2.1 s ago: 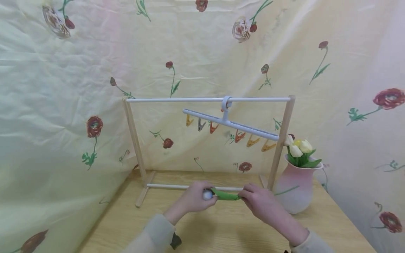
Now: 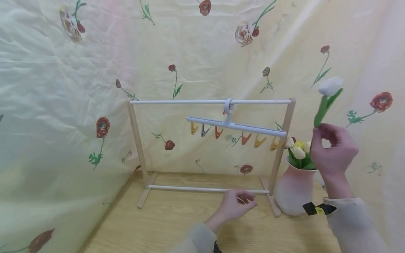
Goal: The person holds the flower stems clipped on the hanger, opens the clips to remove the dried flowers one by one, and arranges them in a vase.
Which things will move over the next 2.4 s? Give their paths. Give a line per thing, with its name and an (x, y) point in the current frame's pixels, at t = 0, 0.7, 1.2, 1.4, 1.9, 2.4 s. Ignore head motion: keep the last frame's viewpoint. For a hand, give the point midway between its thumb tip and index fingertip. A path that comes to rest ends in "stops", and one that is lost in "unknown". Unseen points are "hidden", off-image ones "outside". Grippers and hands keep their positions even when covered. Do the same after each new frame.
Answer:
white tulip with green stem and leaves: (320, 115) (327, 119) (334, 119) (329, 122) (310, 141) (305, 157)
left hand: (263, 201) (272, 201) (287, 188) (292, 184) (298, 186) (298, 185)
right hand: (325, 126) (330, 128) (335, 128) (329, 131) (315, 149) (315, 158)

